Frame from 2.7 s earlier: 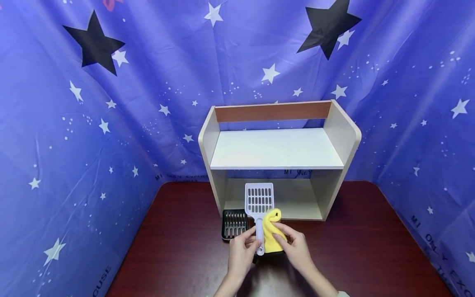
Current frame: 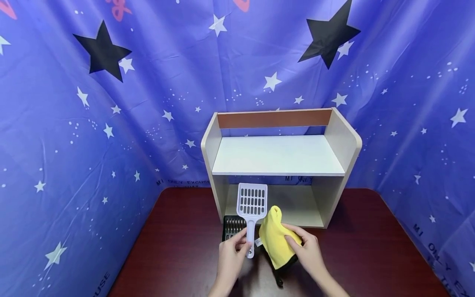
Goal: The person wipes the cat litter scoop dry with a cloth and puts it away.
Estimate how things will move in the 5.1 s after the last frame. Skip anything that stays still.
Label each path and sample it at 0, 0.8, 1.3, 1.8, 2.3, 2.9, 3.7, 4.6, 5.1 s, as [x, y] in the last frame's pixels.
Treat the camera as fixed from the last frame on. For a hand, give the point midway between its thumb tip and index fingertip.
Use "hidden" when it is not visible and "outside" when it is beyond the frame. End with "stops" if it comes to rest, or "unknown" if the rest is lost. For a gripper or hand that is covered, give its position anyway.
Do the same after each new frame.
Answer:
white litter scoop: [252, 214] [238, 198] [232, 174] [227, 155] [231, 146] stops
yellow cloth: [278, 239] [291, 240] [293, 244] [293, 247] [293, 247] [295, 248] hidden [295, 249] [296, 249]
left hand: [253, 237] [239, 221] [233, 196] [230, 176] [232, 161] [233, 155] [232, 156] [223, 160] [217, 179]
right hand: [287, 231] [301, 232] [302, 234] stops

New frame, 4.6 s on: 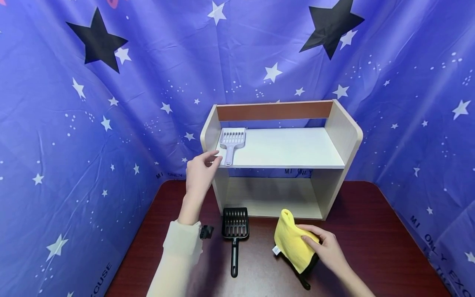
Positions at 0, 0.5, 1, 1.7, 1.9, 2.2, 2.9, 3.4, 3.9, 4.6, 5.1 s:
black litter scoop: [235, 234] [235, 234] [235, 234] [235, 234] [235, 234] [235, 234] [235, 234] [237, 234] [242, 231] [256, 230] [264, 235]
left hand: [223, 153] [216, 173] [217, 199] [220, 229] [223, 236] [228, 243] [237, 249] [236, 250] [234, 246] [241, 244] [251, 244]
right hand: [303, 232] [304, 232] [304, 232] [304, 234] [303, 234] [304, 234] [303, 234] [303, 235] [304, 233] [293, 238] [292, 218]

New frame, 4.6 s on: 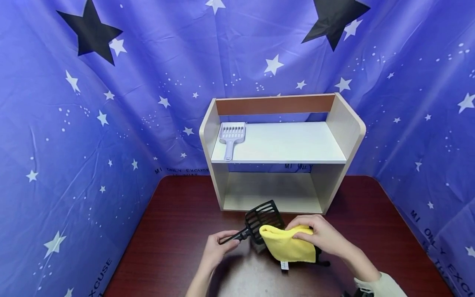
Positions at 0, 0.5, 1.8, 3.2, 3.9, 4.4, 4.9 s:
black litter scoop: [256, 226] [264, 231] [275, 230] [265, 220] [274, 224] [275, 226] [271, 228]
yellow cloth: [289, 243] [287, 234] [288, 233] [286, 222] [286, 229] stops
left hand: [241, 239] [251, 240] [264, 240] [253, 233] [263, 236] [265, 239] [262, 240]
right hand: [293, 234] [292, 214] [294, 211] [298, 209] [289, 211] [294, 209] [297, 208]

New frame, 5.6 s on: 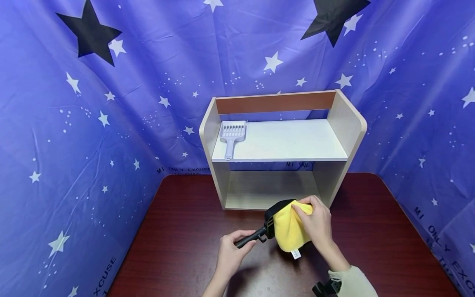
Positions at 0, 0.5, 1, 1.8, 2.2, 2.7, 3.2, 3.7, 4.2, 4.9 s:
black litter scoop: [270, 227] [264, 223] [261, 222] [268, 230] [270, 231] [273, 234] [276, 237] [274, 238] [271, 237] [264, 231]
yellow cloth: [292, 225] [300, 220] [309, 209] [307, 205] [302, 205] [294, 213] [284, 219] [283, 220] [286, 219] [297, 225]
left hand: [259, 239] [253, 236] [247, 236] [253, 241] [254, 242] [255, 242] [257, 243] [255, 242] [252, 241] [245, 237]
right hand: [301, 206] [312, 203] [323, 198] [319, 195] [314, 196] [303, 203] [296, 218] [291, 221] [295, 220] [304, 217]

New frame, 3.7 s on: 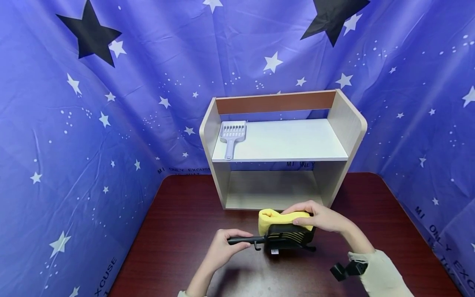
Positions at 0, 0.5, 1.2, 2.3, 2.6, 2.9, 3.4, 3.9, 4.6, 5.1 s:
black litter scoop: [275, 238] [271, 237] [264, 231] [263, 230] [263, 231] [264, 231] [264, 231] [263, 228] [263, 226] [262, 225]
yellow cloth: [284, 219] [286, 219] [298, 224] [295, 215] [289, 212] [281, 212] [270, 213] [275, 212] [284, 212] [287, 212]
left hand: [255, 242] [252, 241] [245, 237] [244, 237] [245, 236] [246, 236] [246, 236] [246, 234] [244, 234] [242, 233]
right hand: [292, 220] [296, 220] [304, 217] [300, 209] [293, 208] [288, 211] [281, 219] [285, 215] [292, 212] [297, 212]

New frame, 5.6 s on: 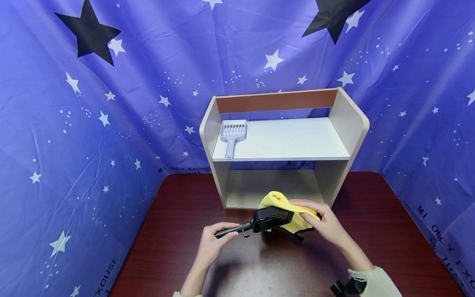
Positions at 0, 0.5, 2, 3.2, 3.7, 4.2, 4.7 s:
black litter scoop: [260, 222] [258, 219] [267, 221] [267, 213] [263, 209] [258, 204] [257, 202]
yellow cloth: [289, 212] [293, 217] [294, 203] [293, 197] [288, 203] [281, 210] [278, 216]
left hand: [241, 231] [238, 227] [260, 241] [266, 234] [264, 228] [260, 223] [260, 222]
right hand: [300, 210] [302, 211] [304, 196] [299, 205] [294, 212] [288, 218] [286, 221]

